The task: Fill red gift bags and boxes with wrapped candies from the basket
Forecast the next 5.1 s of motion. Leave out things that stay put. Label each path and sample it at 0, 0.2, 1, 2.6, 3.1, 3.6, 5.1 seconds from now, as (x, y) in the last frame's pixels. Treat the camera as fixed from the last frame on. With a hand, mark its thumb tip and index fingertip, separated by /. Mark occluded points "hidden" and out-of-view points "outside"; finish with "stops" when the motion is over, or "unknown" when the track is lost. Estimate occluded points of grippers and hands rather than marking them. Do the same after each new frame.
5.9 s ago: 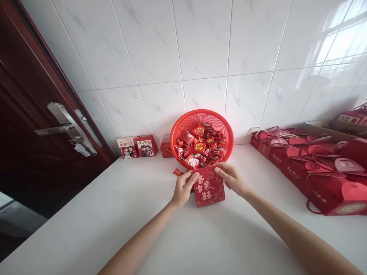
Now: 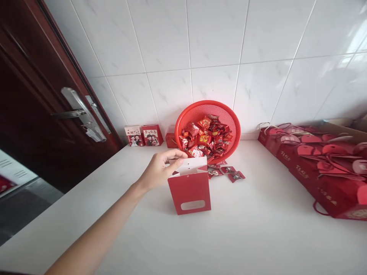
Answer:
red gift bag with window: (190, 189) (199, 190) (203, 191) stops
handful of wrapped candies: (226, 172) (226, 172) (226, 172) (209, 165) (206, 165) (210, 163) (199, 166)
left hand: (186, 158)/(187, 159) (196, 158)/(198, 158) (187, 165)/(184, 158) (202, 184)/(202, 167) (200, 181)/(202, 172) (195, 180)/(198, 171) (184, 181)/(187, 174)

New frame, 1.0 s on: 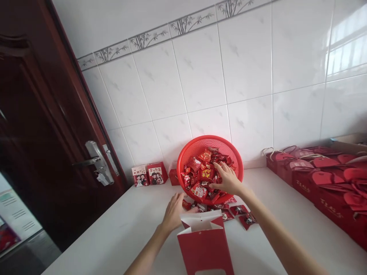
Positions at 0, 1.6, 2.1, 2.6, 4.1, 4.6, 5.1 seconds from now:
handful of wrapped candies: (229, 212) (211, 211) (207, 211) (210, 210) (199, 215) (202, 212) (204, 213)
left hand: (192, 208)/(189, 199) (209, 237)/(209, 210) (206, 232)/(210, 218) (200, 231)/(204, 217) (189, 232)/(193, 220) (191, 213)/(187, 200) (200, 232)/(201, 211)
right hand: (210, 185)/(214, 163) (221, 241)/(211, 212) (217, 218)/(213, 215) (217, 200)/(216, 207) (220, 195)/(220, 204) (219, 204)/(215, 208) (217, 224)/(217, 226)

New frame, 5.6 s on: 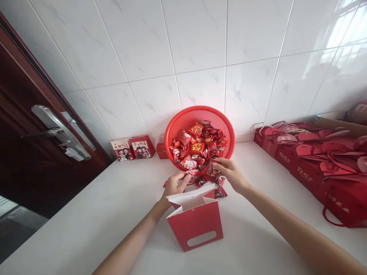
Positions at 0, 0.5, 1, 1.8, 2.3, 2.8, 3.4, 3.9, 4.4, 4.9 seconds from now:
red candy packet with white edges: (193, 176) (194, 170) (204, 169) (202, 164) (228, 151) (236, 148) (236, 149) (233, 150) (225, 155) (213, 152)
red candy packet with green dot: hidden hidden hidden hidden hidden hidden (175, 152) (169, 147) (197, 152) (192, 153)
left hand: (191, 175)/(192, 180) (192, 162)/(194, 169) (204, 172)/(203, 168) (198, 167)/(201, 169) (202, 187)/(205, 179) unknown
right hand: (211, 163)/(210, 166) (213, 162)/(213, 164) (206, 165)/(210, 170) (208, 164)/(208, 166) (225, 147)/(225, 148) (233, 142)/(232, 141) (232, 141)/(232, 141) (230, 143)/(230, 144) (216, 145)/(216, 151) (199, 151)/(200, 151)

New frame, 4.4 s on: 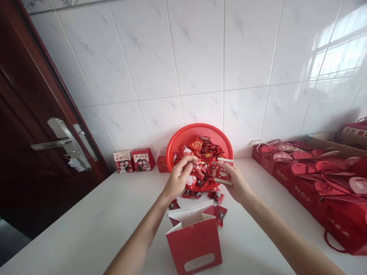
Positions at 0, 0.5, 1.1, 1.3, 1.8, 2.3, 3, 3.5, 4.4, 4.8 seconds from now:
red plastic basket of candies: (199, 157) (199, 157) (199, 157) (199, 157) (199, 157) (202, 172) (201, 172) (198, 159) (198, 155) (198, 155)
red candy packet with white edges: (224, 171) (213, 168) (217, 167) (216, 167) (217, 165) (229, 158) (240, 155) (235, 156) (226, 154) (234, 157)
red candy packet with green dot: (198, 167) (193, 168) (197, 167) (196, 167) (198, 169) (213, 156) (227, 154) (224, 156) (220, 156) (229, 160)
left hand: (194, 163)/(198, 160) (198, 175)/(193, 156) (198, 170)/(197, 160) (199, 172)/(195, 159) (201, 173)/(198, 161) (182, 164)/(179, 160) (172, 173)/(172, 174) (170, 161)/(170, 159) (182, 162)/(183, 162) (194, 199)/(196, 197)
right hand: (215, 161)/(216, 167) (200, 166)/(201, 166) (206, 166)/(203, 163) (205, 166)/(202, 163) (203, 166)/(202, 164) (217, 151)/(220, 155) (228, 149)/(232, 151) (225, 150)/(228, 150) (222, 145)/(224, 146) (225, 156)/(224, 154)

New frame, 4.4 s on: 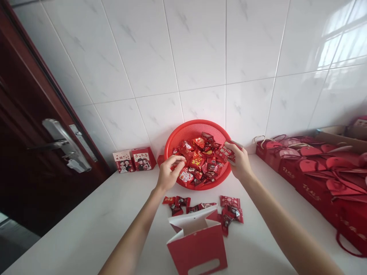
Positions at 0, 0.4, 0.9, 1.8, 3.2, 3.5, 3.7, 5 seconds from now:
red candy packet with white edges: (229, 152) (239, 156) (228, 212) (229, 142) (225, 163) (225, 162) (221, 164) (228, 164)
red candy packet with green dot: (222, 154) (233, 159) hidden hidden (217, 166) (214, 162) (212, 159) (222, 161)
handful of wrapped candies: (224, 209) (224, 209) (209, 207) hidden hidden hidden hidden hidden
left hand: (183, 162)/(184, 161) (196, 200)/(198, 197) (201, 229)/(202, 199) (179, 157)/(182, 154) (209, 157)/(205, 167) (219, 169)/(218, 170) (207, 161)/(203, 159) (180, 155)/(181, 153)
right hand: (225, 142)/(227, 143) (228, 155)/(228, 153) (223, 229)/(214, 196) (216, 147)/(218, 134) (216, 153)/(213, 158) (213, 158)/(211, 159) (208, 166)/(206, 158) (221, 152)/(221, 153)

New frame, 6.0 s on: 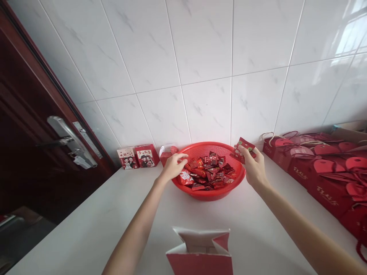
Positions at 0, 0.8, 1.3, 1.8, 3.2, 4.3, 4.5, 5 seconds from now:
red gift bag with window: (200, 257) (200, 257) (200, 257) (200, 257) (205, 256) (208, 212) stops
red candy packet with white edges: (245, 149) (229, 166) (234, 164) (234, 165) (256, 169) (230, 180) (222, 187) (225, 183)
red candy packet with green dot: (238, 154) (221, 162) (225, 159) (226, 160) (231, 172) (210, 180) (202, 186) (205, 185)
small red wrapped candy: hidden hidden (207, 157) hidden hidden (185, 192) stops
left hand: (186, 160)/(188, 157) (205, 157)/(204, 147) (211, 162)/(212, 159) unknown
right hand: (237, 144)/(238, 147) (219, 157)/(219, 155) (224, 153)/(224, 155) (224, 153)/(222, 155) (229, 170)/(224, 156) (209, 185)/(209, 176) (202, 195)/(201, 187) (203, 192)/(205, 183)

